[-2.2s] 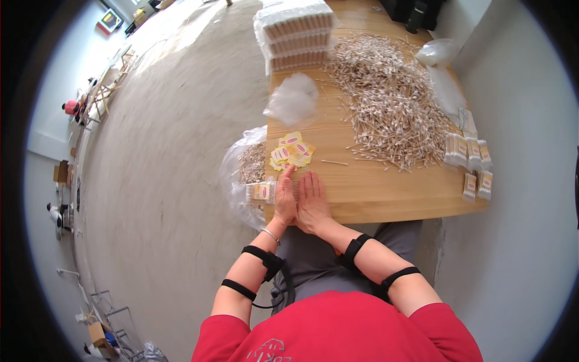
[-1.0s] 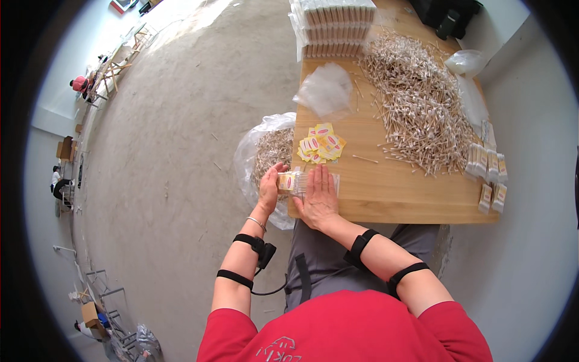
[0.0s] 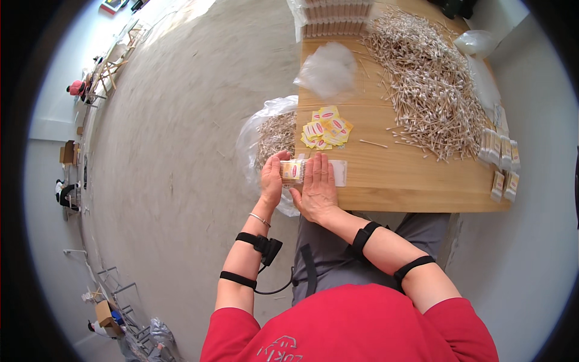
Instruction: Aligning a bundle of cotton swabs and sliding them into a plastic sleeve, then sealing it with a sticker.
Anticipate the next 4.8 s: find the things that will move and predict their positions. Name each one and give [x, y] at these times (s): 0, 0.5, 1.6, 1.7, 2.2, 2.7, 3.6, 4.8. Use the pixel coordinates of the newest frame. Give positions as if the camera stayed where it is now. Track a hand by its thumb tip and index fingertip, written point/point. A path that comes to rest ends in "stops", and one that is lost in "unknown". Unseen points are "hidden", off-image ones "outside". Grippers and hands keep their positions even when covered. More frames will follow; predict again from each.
left hand: [275, 156]/[286, 153] [275, 154]/[287, 148] [281, 154]/[291, 150] [282, 153]/[292, 150] [277, 154]/[288, 150] [271, 160]/[277, 155] [292, 166]/[293, 163] [297, 174]/[298, 174]
right hand: [291, 192]/[312, 159] [313, 163]/[325, 139] [290, 168]/[290, 150] [298, 167]/[297, 147] [323, 159]/[328, 141] [291, 164]/[291, 148] [292, 163]/[288, 153] [289, 159]/[289, 159]

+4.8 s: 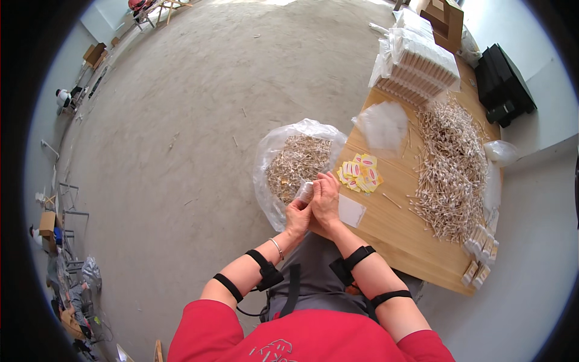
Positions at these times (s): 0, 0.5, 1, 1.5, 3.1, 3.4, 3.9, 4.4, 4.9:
labeled plastic pack of cotton swabs: [306, 193] [306, 193] [308, 194] [313, 192] hidden hidden [394, 246] [386, 244] [387, 237]
left hand: [315, 198]/[314, 199] [316, 197]/[315, 195] [312, 194]/[311, 192] [311, 180]/[316, 188] [386, 271]/[392, 267] [390, 270]/[395, 268] [397, 260]/[400, 259] [388, 257]/[392, 252] [388, 237]/[390, 231]
right hand: [316, 182]/[314, 182] [315, 182]/[314, 182] [319, 182]/[319, 178] [320, 186]/[321, 175] [387, 245]/[390, 239] [385, 249]/[388, 233] [400, 256]/[403, 252] [402, 254]/[407, 245] [396, 240]/[397, 241]

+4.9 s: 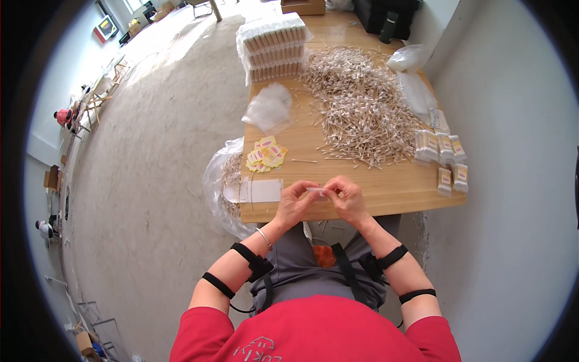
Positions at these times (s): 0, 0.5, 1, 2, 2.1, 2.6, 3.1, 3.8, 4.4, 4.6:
labeled plastic pack of cotton swabs: [316, 193] [320, 200] [321, 197] [321, 197] [321, 195] [322, 200] [325, 202] [322, 201] stops
left hand: [318, 193]/[318, 187] [316, 196]/[315, 198] [315, 198]/[315, 191] [317, 203]/[316, 193] [319, 203]/[318, 191] [317, 206]/[319, 198] [320, 200]/[317, 197] [322, 199]/[321, 198] [314, 203]/[313, 192] [317, 204]/[315, 194]
right hand: [325, 191]/[328, 192] [323, 195]/[325, 198] [327, 199]/[325, 191] [323, 202]/[322, 191] [324, 202]/[323, 189] [325, 206]/[323, 200] [330, 196]/[331, 199] [328, 199]/[328, 199] [328, 197]/[328, 193] [323, 201]/[322, 194]

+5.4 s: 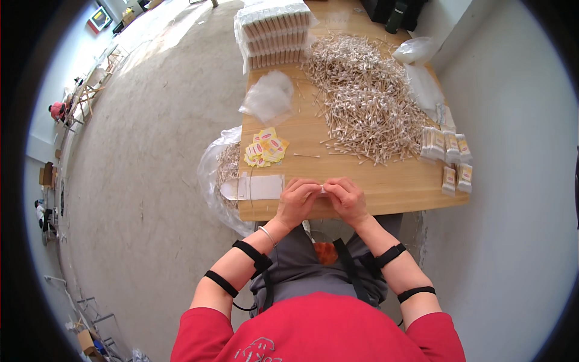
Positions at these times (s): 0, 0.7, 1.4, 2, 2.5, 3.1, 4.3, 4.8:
labeled plastic pack of cotton swabs: [322, 191] [325, 192] [322, 193] [323, 193] [326, 193] [323, 193] [336, 214] [350, 187]
left hand: [316, 193]/[318, 188] [313, 189]/[311, 185] [313, 191]/[310, 186] [318, 192]/[316, 188] [321, 190]/[319, 187] [317, 186]/[318, 188] [340, 211]/[344, 196] [331, 202]/[329, 176]
right hand: [328, 194]/[327, 186] [327, 192]/[330, 184] [330, 189]/[333, 186] [325, 192]/[328, 188] [328, 192]/[332, 190] [325, 187]/[326, 189] [331, 187]/[330, 191] [355, 181]/[352, 184]

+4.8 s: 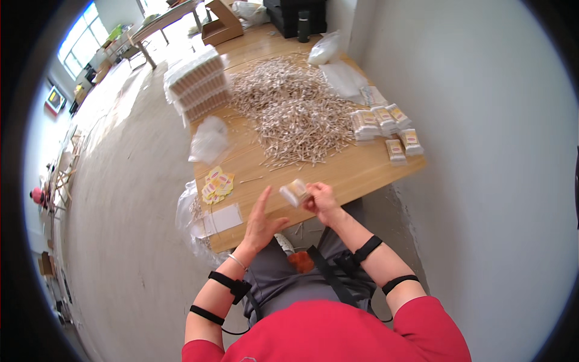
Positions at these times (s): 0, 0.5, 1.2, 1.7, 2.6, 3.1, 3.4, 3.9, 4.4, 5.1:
labeled plastic pack of cotton swabs: [295, 193] [398, 151] stops
empty clear plastic sleeve: hidden hidden hidden hidden [233, 148] [210, 190] [198, 203] [192, 214] [186, 225] [199, 235]
left hand: [284, 212]/[273, 190] [261, 214]/[258, 207] [261, 216]/[259, 210] [267, 215]/[264, 210] [268, 212]/[266, 207] [212, 205]/[212, 204] [209, 212]/[209, 214] [205, 218]/[201, 219] [204, 230]/[199, 227] [211, 234]/[211, 234]
right hand: [303, 187]/[302, 191] [398, 157]/[397, 158] [396, 159]/[397, 160] [278, 143]/[277, 140] [244, 149]/[245, 150] [218, 204]/[224, 205] [214, 206]/[218, 204] [209, 211]/[211, 209] [202, 226]/[203, 223] [208, 219]/[206, 218]

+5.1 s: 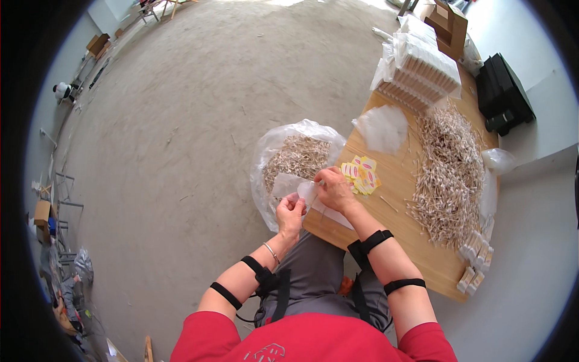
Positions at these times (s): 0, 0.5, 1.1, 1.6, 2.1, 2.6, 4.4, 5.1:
single cotton swab: [388, 205] [388, 205] [388, 205] [387, 202] [384, 232] [383, 232] [385, 233] hidden
small bunch of loose cotton swabs: hidden hidden hidden hidden [443, 230] [417, 210] [398, 225] [398, 227]
left hand: [302, 197]/[301, 194] [307, 195]/[306, 193] [310, 199]/[303, 194] [346, 213]/[354, 196] [375, 231]/[376, 228] [375, 232]/[376, 228] [375, 232]/[380, 227] [376, 229]/[383, 220]
right hand: [317, 186]/[316, 183] [312, 182]/[313, 182] [319, 181]/[320, 182] [388, 206]/[391, 203] [430, 225]/[444, 221] [403, 213]/[415, 201] [399, 228]/[401, 222] [405, 234]/[409, 228]

